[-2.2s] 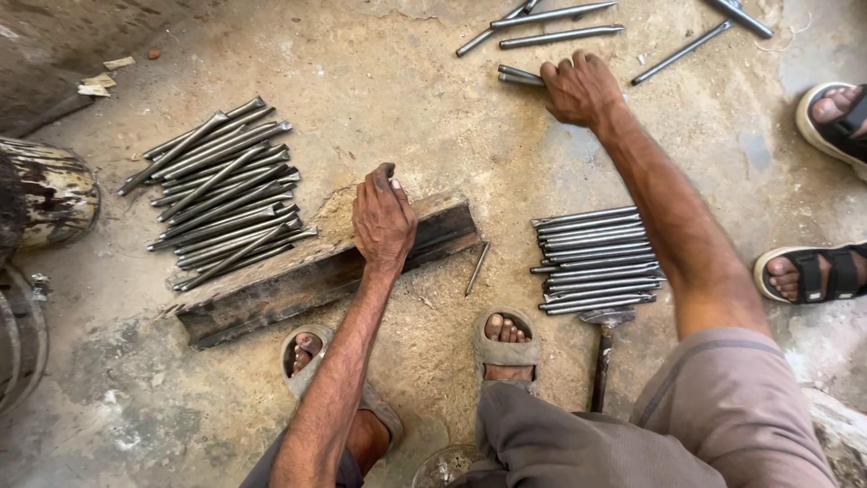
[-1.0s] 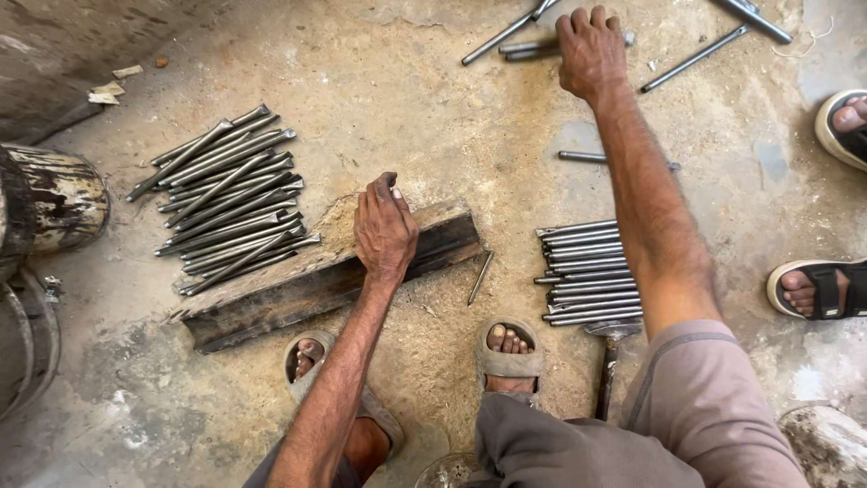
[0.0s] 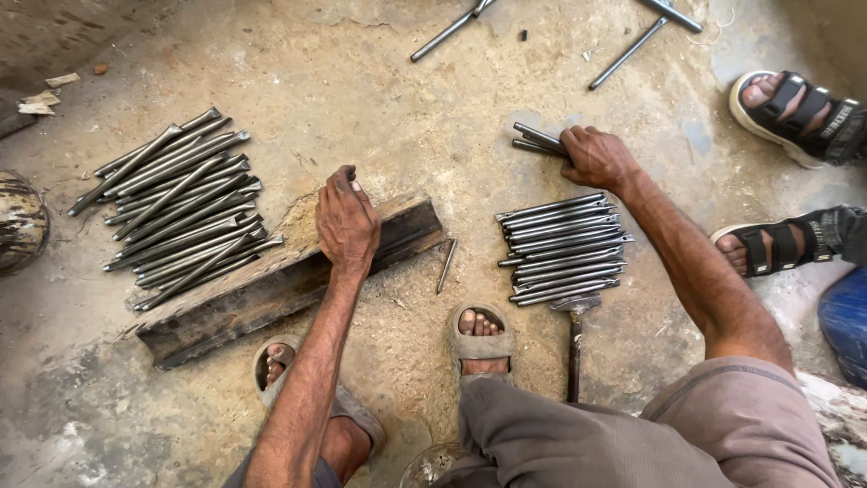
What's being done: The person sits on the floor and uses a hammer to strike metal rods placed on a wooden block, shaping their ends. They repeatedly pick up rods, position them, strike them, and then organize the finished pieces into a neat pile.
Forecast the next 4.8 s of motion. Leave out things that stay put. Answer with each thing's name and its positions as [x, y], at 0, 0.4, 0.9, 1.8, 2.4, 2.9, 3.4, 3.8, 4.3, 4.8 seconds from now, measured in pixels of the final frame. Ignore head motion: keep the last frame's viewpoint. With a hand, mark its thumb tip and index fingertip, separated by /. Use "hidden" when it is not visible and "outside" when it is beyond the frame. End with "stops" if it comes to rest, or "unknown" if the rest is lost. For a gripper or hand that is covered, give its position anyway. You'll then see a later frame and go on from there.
small bunch of steel rods: [558, 146] [551, 215] stops
long steel rod: [629, 53] [629, 53] [629, 53] [630, 56] outside [523, 17] [601, 265] [629, 298] [606, 290] [586, 283]
left hand: [354, 184]/[348, 166] [352, 184]/[347, 167] [351, 184]/[347, 171] [348, 183]/[342, 169] [354, 191]/[345, 172] [354, 193]/[346, 172] [361, 170]/[352, 153] [387, 213]/[359, 182] [427, 211]/[381, 174] [438, 224]/[391, 185]
right hand: [559, 167]/[565, 140] [567, 221]/[571, 211] [570, 274]/[564, 242] [613, 63]/[606, 51] [480, 2]/outside [488, 25]/[496, 15] [626, 200]/[595, 216] [599, 269]/[601, 271] unknown

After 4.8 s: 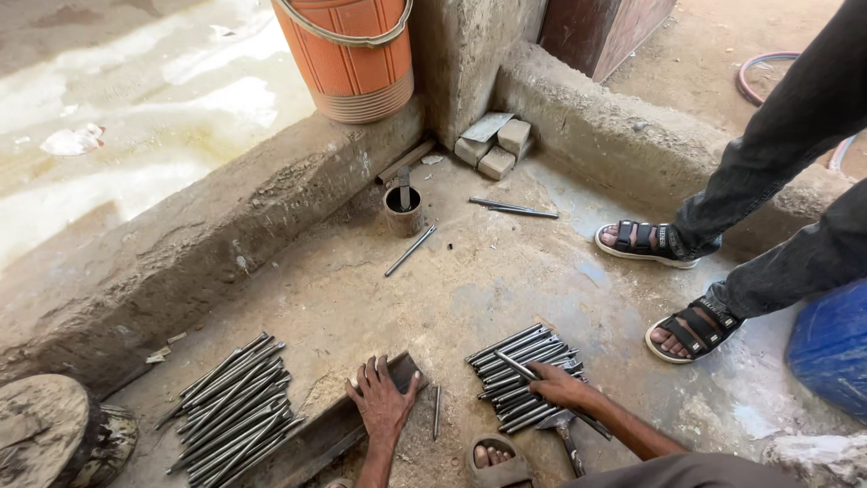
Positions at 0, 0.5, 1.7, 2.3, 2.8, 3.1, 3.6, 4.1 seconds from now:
long steel rod: [545, 388] [537, 342] [537, 371] [537, 371] [537, 371] [537, 371] [537, 371] hidden
pair of thick steel rods: [515, 209] [515, 209] [508, 213] [513, 220] [508, 280] [528, 362] [524, 355] [516, 333]
left hand: [418, 371]/[380, 351] [418, 378]/[381, 356] [409, 362]/[393, 349] [406, 364]/[390, 350] [407, 359]/[390, 345] [406, 355]/[389, 339] stops
right hand: [520, 383]/[513, 364] [527, 352]/[513, 338] [512, 224]/[509, 210] [519, 225]/[517, 218] [526, 286]/[529, 292] [544, 393]/[528, 372] [524, 388]/[524, 356] [400, 260]/[389, 250]

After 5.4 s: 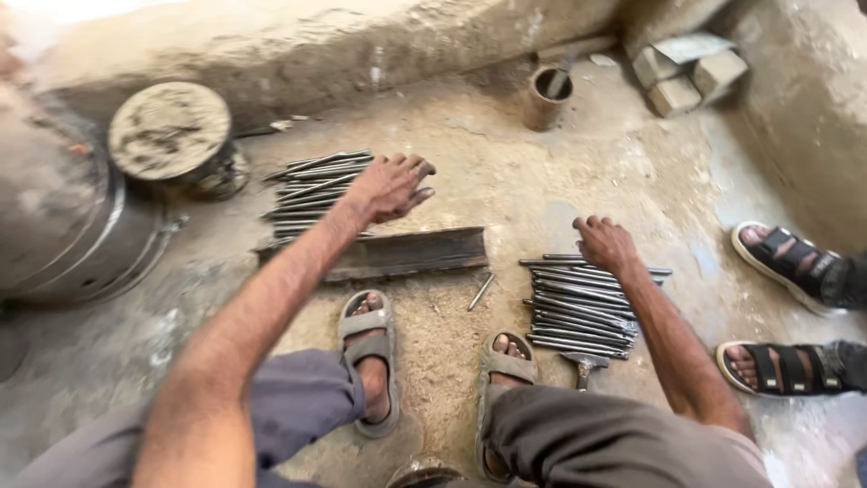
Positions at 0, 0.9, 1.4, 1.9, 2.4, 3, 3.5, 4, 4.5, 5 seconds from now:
left hand: [433, 194]/[427, 171] [292, 261]/[305, 221] [303, 341]/[299, 323] [299, 331]/[293, 313] [294, 329]/[284, 314] [293, 327]/[282, 314] [293, 328]/[283, 316] [314, 304]/[316, 254] [317, 303]/[328, 258] [311, 306]/[324, 259]
right hand: [572, 240]/[571, 220] [489, 315]/[480, 291] [477, 373]/[472, 348] [469, 369]/[467, 353] [469, 368]/[469, 355] [472, 369]/[471, 355] [474, 369]/[472, 356] [449, 346]/[436, 290] [466, 318]/[459, 264] [465, 321]/[457, 266]

